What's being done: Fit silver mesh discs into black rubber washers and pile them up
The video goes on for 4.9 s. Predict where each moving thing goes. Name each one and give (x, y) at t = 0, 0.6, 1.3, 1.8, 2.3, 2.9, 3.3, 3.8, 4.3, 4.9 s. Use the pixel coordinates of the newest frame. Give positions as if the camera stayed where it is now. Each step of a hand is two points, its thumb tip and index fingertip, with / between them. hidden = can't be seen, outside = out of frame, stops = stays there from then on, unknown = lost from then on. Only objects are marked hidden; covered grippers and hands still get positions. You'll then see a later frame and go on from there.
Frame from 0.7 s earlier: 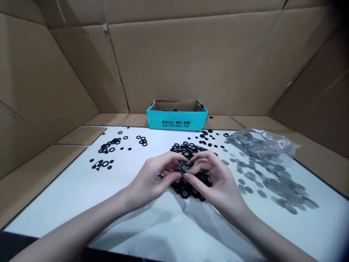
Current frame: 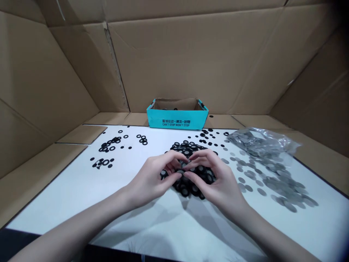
left hand: (179, 174)/(188, 164) (180, 174)/(185, 170) (179, 175)/(185, 169) (181, 174)/(187, 167) (178, 178)/(184, 168) (181, 180)/(185, 173) (179, 179)/(184, 168) (180, 176)/(185, 171) (182, 174)/(188, 164) (183, 169)/(185, 156)
right hand: (189, 170)/(192, 161) (190, 171)/(201, 166) (189, 172)/(198, 167) (188, 171)/(192, 163) (187, 172)/(194, 168) (189, 172)/(198, 172) (187, 173)/(190, 168) (189, 172)/(196, 173) (189, 170)/(194, 168) (191, 167)/(197, 163)

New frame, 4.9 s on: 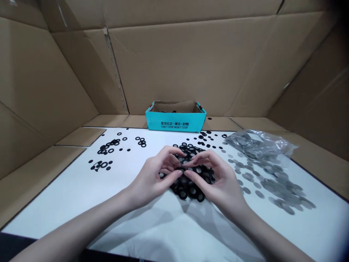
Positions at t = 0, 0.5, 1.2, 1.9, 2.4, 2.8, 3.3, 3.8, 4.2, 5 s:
black rubber washer with mesh disc: (183, 170) (183, 174) (186, 174) (186, 176) (186, 178) (187, 174) (184, 154) (186, 156) stops
left hand: (180, 172)/(182, 158) (180, 177)/(184, 164) (184, 181)/(194, 167) (187, 184)/(201, 171) (185, 186)/(203, 175) (171, 176)/(198, 165) (145, 155)/(152, 135) (124, 145)/(125, 140) (135, 141)/(139, 136) (137, 140)/(137, 139)
right hand: (188, 169)/(194, 165) (190, 173)/(196, 176) (183, 175)/(192, 163) (183, 176)/(190, 162) (183, 178)/(189, 164) (189, 172)/(191, 160) (187, 154)/(185, 156) (220, 147)/(217, 154) (256, 163)/(258, 172) (243, 163)/(239, 159)

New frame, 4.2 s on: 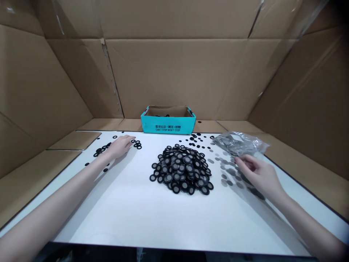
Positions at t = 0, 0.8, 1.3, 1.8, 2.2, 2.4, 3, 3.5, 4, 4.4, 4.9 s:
black rubber washer: (133, 141) (132, 140) (139, 141) (167, 159) (164, 161) (169, 166) (174, 169) (172, 168) (173, 171) (173, 168) (174, 167)
silver mesh disc: hidden (227, 160) (227, 159) (178, 161) (174, 164) (175, 170) (174, 173) (173, 171) (174, 174) (174, 171) (175, 171)
left hand: (131, 143)/(135, 139) (133, 143)/(133, 142) (144, 142)/(140, 144) (170, 166)/(168, 154) (169, 171)/(168, 159) (174, 177)/(173, 163) (173, 173)/(176, 163) (171, 171)/(174, 160) (171, 175)/(175, 169) (171, 172)/(178, 164) (172, 168)/(174, 162)
right hand: (236, 159)/(238, 167) (227, 160)/(224, 157) (228, 156)/(229, 159) (180, 156)/(183, 149) (173, 162)/(177, 152) (174, 169)/(177, 159) (175, 171)/(177, 161) (175, 172)/(179, 163) (178, 173)/(188, 166) (176, 172)/(186, 166) (177, 170)/(190, 168)

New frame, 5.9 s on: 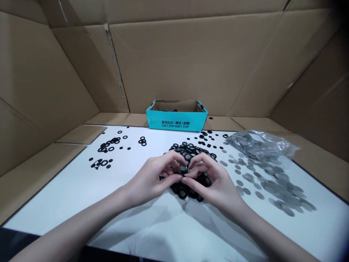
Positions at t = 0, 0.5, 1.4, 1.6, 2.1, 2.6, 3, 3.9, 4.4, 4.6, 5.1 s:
left hand: (179, 176)/(184, 169) (177, 180)/(182, 171) (177, 179)/(183, 173) (179, 174)/(185, 169) (180, 179)/(184, 174) (182, 182)/(186, 163) (187, 189)/(196, 172) (179, 176)/(184, 163) (183, 181)/(187, 162) (184, 182)/(191, 169) (178, 181)/(201, 176)

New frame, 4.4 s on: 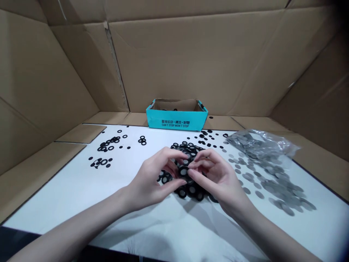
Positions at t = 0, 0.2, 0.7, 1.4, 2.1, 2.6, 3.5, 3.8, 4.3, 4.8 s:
black rubber washer: (184, 172) (186, 174) (187, 178) (195, 159) hidden hidden hidden hidden hidden hidden
silver mesh disc: (184, 172) (186, 174) (187, 178) (195, 159) hidden hidden hidden hidden hidden hidden
black rubber washer: (144, 140) (144, 140) (144, 140) (144, 140) (139, 141) (138, 140) (143, 138) (145, 138) (166, 144) (180, 161)
silver mesh disc: hidden hidden hidden hidden hidden (253, 167) (255, 162) (255, 166) (211, 155) (181, 164)
left hand: (183, 181)/(187, 161) (184, 182)/(191, 168) (178, 180)/(202, 176) (144, 140)/(148, 134) (139, 141)/(140, 142) (136, 137)/(137, 138) (144, 136)/(143, 138) (146, 137)/(145, 137) (165, 143)/(164, 143) (178, 164)/(177, 162)
right hand: (188, 171)/(195, 163) (185, 174)/(193, 164) (184, 177)/(190, 164) (197, 160)/(196, 161) (252, 146)/(248, 156) (254, 169)/(251, 164) (255, 164)/(258, 161) (257, 164)/(262, 159) (212, 154)/(216, 146) (183, 161)/(188, 154)

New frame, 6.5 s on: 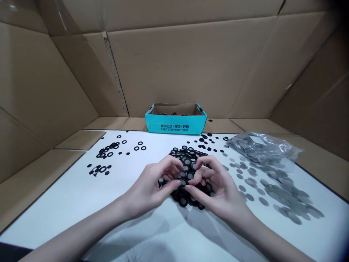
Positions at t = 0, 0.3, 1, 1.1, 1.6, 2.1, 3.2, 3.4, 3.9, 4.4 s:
left hand: (180, 182)/(182, 173) (180, 181)/(183, 175) (179, 182)/(184, 175) (179, 183)/(183, 176) (179, 185)/(184, 177) (178, 185)/(184, 177) (178, 187)/(186, 184) (176, 189)/(187, 185) (178, 183)/(187, 177) (178, 185)/(185, 175)
right hand: (188, 183)/(194, 170) (189, 183)/(196, 170) (187, 182)/(191, 171) (188, 181)/(196, 173) (186, 182)/(189, 174) (188, 182)/(194, 182) (187, 184)/(192, 180) (190, 185)/(192, 189) (188, 181)/(190, 178) (189, 181)/(198, 181)

